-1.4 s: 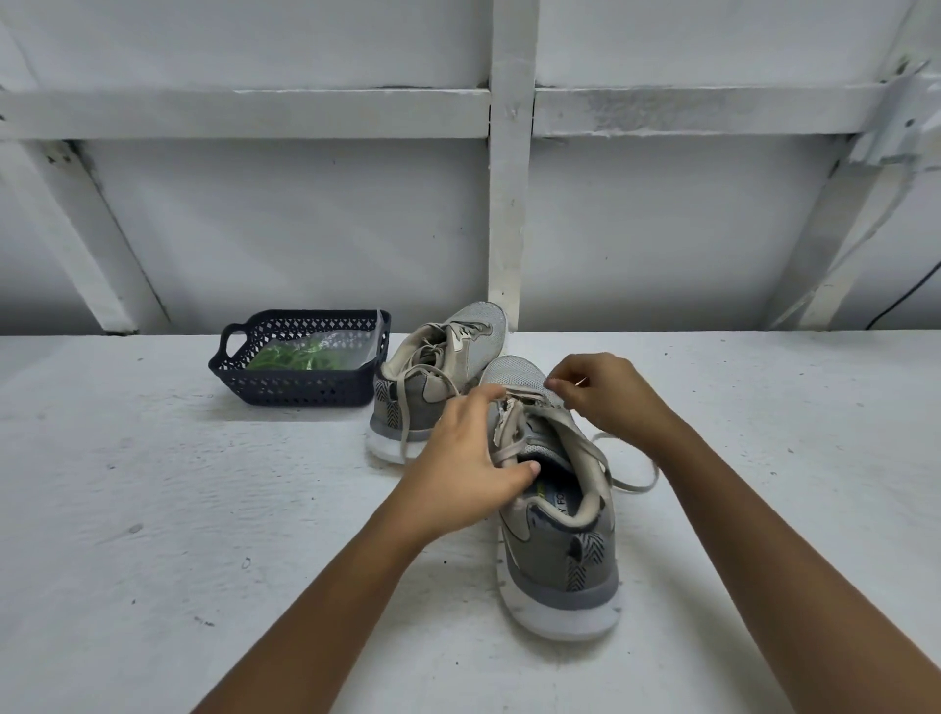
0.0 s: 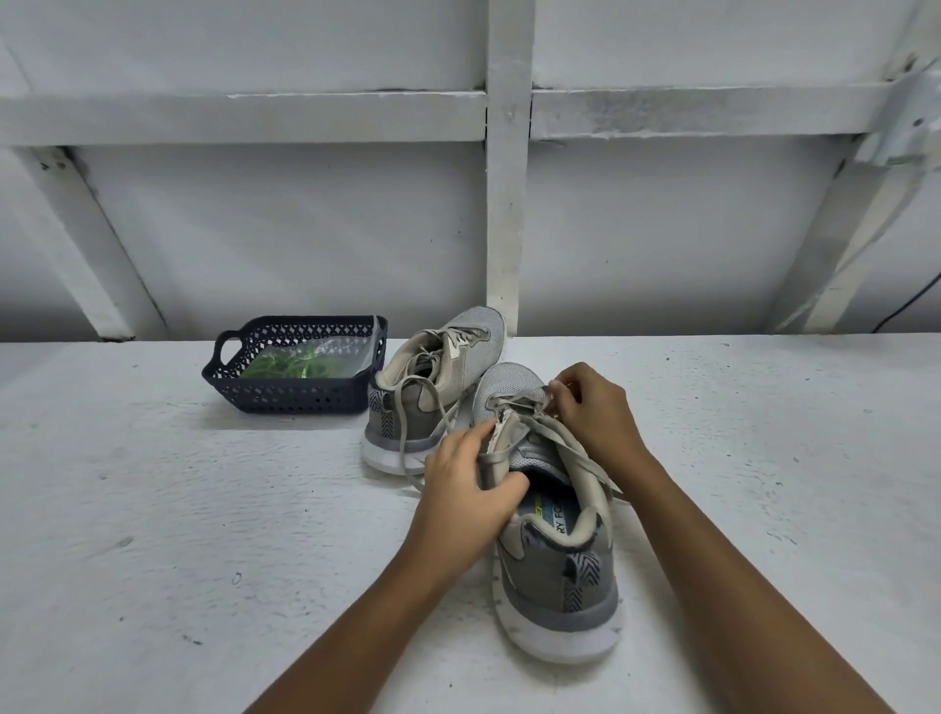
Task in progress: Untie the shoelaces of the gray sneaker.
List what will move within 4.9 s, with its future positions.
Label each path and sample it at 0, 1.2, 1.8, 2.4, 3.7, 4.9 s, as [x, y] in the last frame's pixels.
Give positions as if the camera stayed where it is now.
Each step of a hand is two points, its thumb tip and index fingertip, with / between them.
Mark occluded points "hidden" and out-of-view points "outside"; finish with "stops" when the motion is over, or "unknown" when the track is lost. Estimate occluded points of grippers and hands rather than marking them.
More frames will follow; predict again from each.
beige shoelace: [544, 420] [545, 406] [549, 399] [560, 394] [564, 425] [580, 437]
right hand: [552, 378]/[552, 388] [567, 364]/[576, 385] [549, 377]/[560, 405] [605, 362]/[599, 357] [545, 394]/[548, 386] [563, 379]/[554, 358]

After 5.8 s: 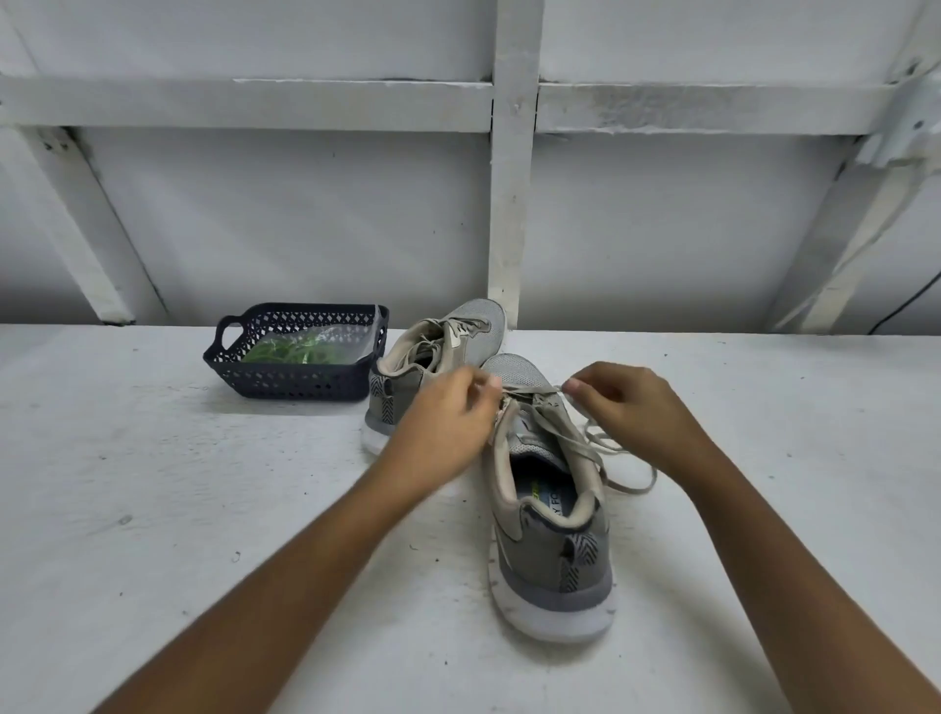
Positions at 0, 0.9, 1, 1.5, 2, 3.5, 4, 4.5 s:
beige shoelace: [566, 420] [529, 394] [529, 393] [529, 401] [510, 381] [501, 387] stops
left hand: [502, 378]/[495, 377] [511, 351]/[515, 353] [517, 343]/[519, 348] [508, 384]/[518, 389] [485, 339]/[487, 336] [443, 320]/[452, 298] [454, 324]/[447, 328] [496, 380]/[496, 375]
right hand: [566, 382]/[562, 391] [538, 415]/[533, 415] [539, 413]/[535, 418] [540, 411]/[536, 418] [541, 407]/[539, 417] stops

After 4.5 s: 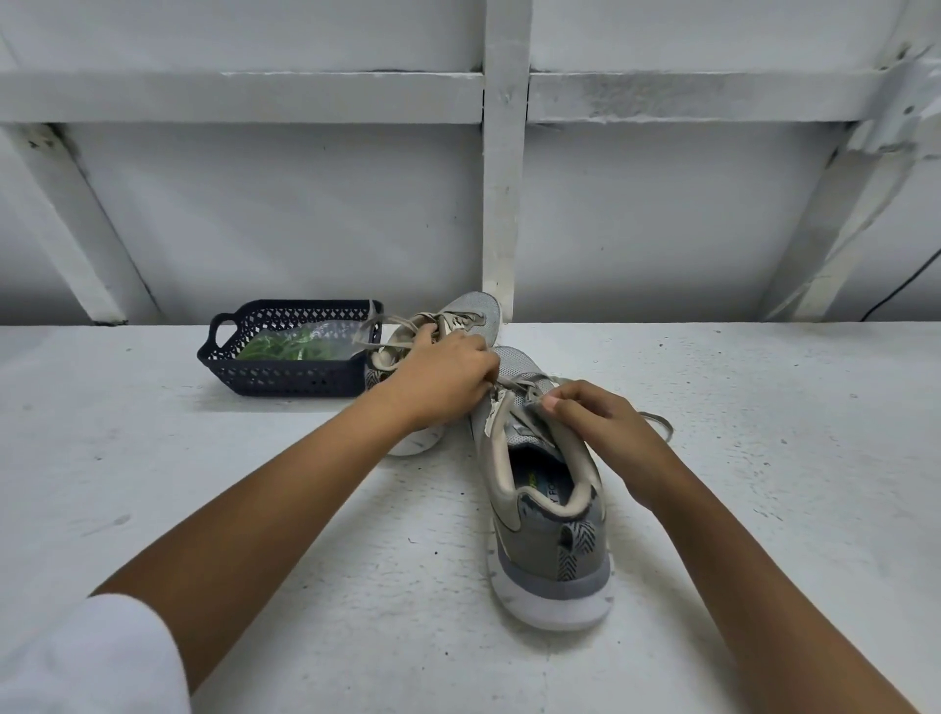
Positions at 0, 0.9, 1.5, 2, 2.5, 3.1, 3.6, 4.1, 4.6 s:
beige shoelace: [500, 384] [499, 382] [503, 379] [530, 384] [528, 386] [536, 384] [538, 376] [537, 368] [531, 378]
left hand: [492, 373]/[492, 367] [491, 374]/[486, 370] [477, 354]/[482, 343] [500, 355]/[493, 362] [514, 363]/[496, 376] [508, 411]/[491, 366] [506, 415]/[505, 389] [501, 415]/[505, 393] [501, 417]/[503, 396]
right hand: [541, 397]/[539, 406] [540, 399]/[538, 407] [561, 379]/[547, 367] [565, 383]/[552, 396] [538, 382]/[529, 383] [538, 360]/[541, 373] [535, 345]/[548, 368] [583, 330]/[571, 337] [549, 361]/[555, 388]

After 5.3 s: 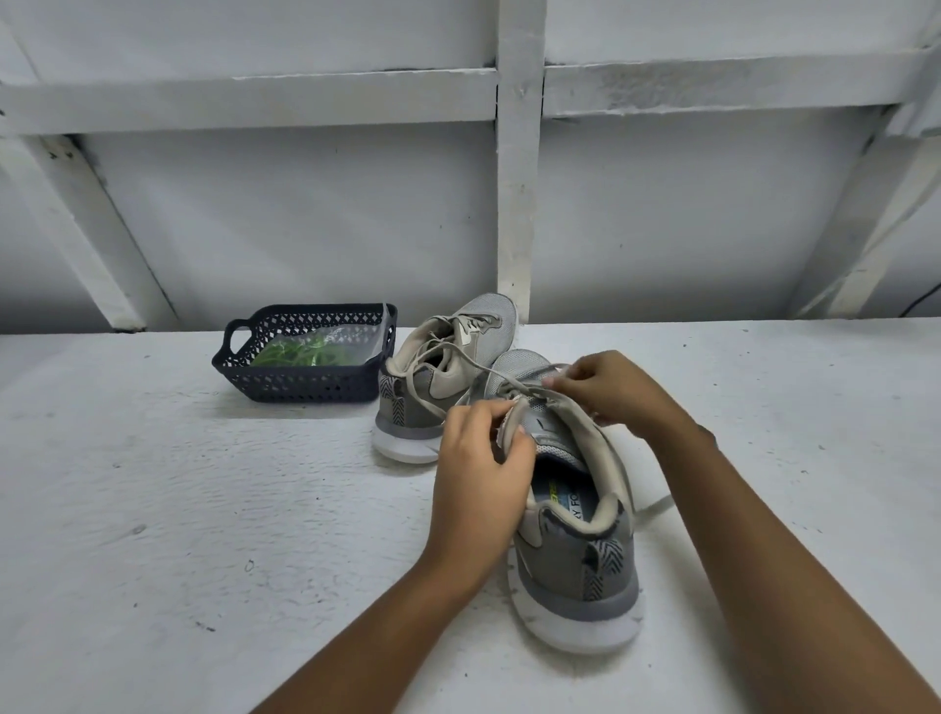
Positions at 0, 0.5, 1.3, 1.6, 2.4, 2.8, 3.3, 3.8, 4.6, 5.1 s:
beige shoelace: [538, 387] [576, 379] [553, 389] [593, 380] [624, 403] [549, 380] [609, 395] [536, 369] [519, 375] [499, 351]
left hand: [520, 424]/[523, 403] [520, 423]/[524, 398] [520, 423]/[522, 402] [520, 423]/[524, 405] [521, 423]/[523, 408] [521, 389]/[516, 407] [510, 370]/[511, 378] [466, 296]/[474, 271] [485, 347]/[497, 325] [454, 298]/[452, 301]
right hand: [544, 376]/[563, 398] [589, 331]/[593, 363] [547, 375]/[556, 388] [668, 291]/[653, 307] [608, 334]/[620, 376] [536, 419]/[558, 416] [574, 429]/[561, 409] [582, 427]/[566, 406] stops

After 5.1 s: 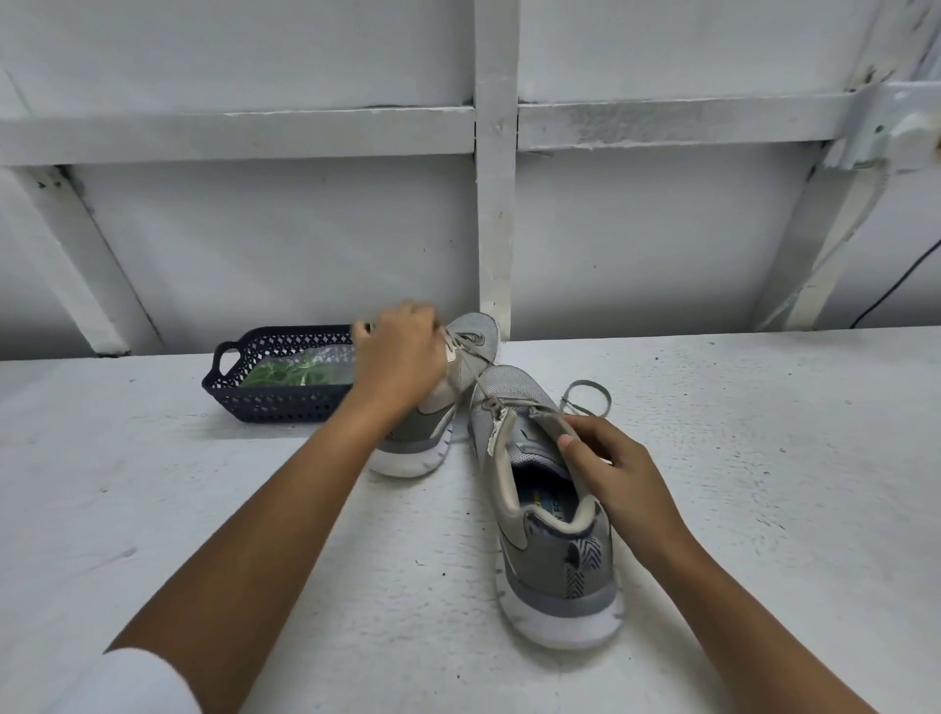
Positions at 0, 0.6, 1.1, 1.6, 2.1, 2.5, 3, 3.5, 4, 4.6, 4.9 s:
beige shoelace: [482, 368] [502, 402] [474, 377] [486, 397] [467, 364] [473, 367] [517, 367] [519, 312] [473, 330] [460, 307] [459, 315]
left hand: [439, 319]/[438, 321] [483, 383]/[483, 382] [418, 304]/[424, 303] [475, 392]/[480, 385] [410, 307]/[417, 305] [473, 320]/[493, 329] [522, 358]/[516, 349] [511, 257]/[523, 292] [457, 251]/[482, 275] [436, 212]/[459, 227] [467, 263]/[492, 293]
right hand: [561, 435]/[545, 418] [561, 434]/[546, 416] [562, 435]/[548, 418] [562, 435]/[547, 420] [561, 434]/[548, 420] [563, 400]/[551, 393] [531, 343]/[509, 345] [513, 337]/[499, 335] [487, 363]/[479, 379] [476, 346]/[467, 370] [465, 324]/[464, 357]

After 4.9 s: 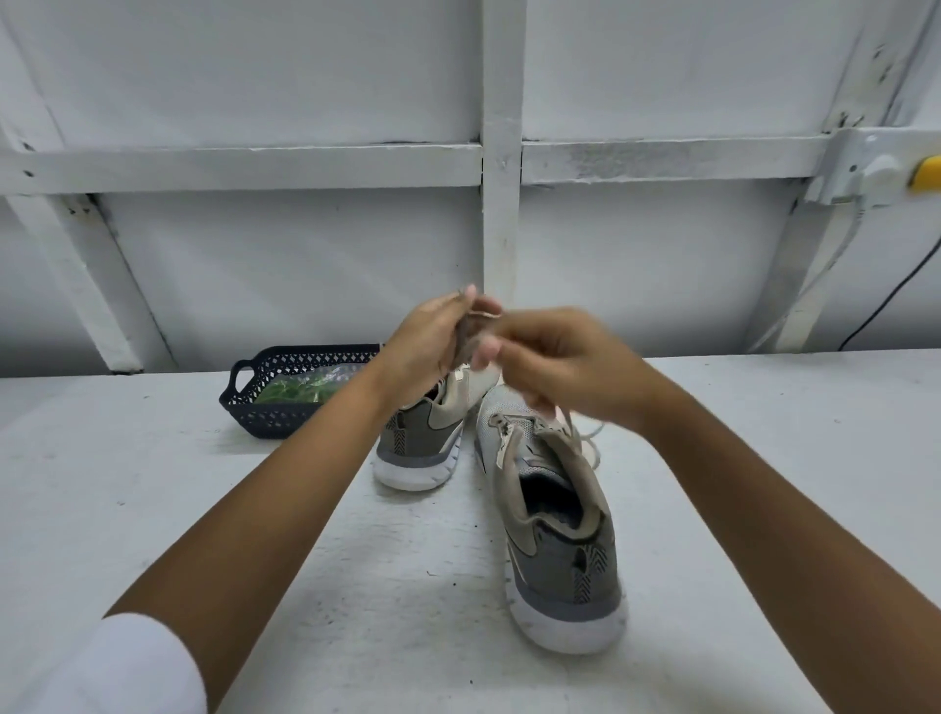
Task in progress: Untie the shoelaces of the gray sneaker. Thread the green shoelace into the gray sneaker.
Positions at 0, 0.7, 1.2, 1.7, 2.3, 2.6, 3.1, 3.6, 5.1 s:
beige shoelace: [473, 336] [457, 329] [488, 360] [490, 365] [459, 322] [499, 369] [448, 327] [493, 383] [323, 441]
left hand: [478, 288]/[501, 315] [445, 267]/[486, 274] [503, 307]/[521, 334] [487, 290]/[546, 364] [448, 258]/[494, 276] [484, 297]/[555, 381] [448, 273]/[483, 290] [505, 328]/[504, 412] [328, 417]/[338, 427]
right hand: [480, 343]/[480, 373] [462, 407]/[497, 440] [506, 335]/[507, 346] [489, 332]/[492, 348] [478, 405]/[510, 432] [487, 297]/[493, 314] [475, 384]/[479, 403] [496, 352]/[502, 361] [333, 410]/[343, 416]

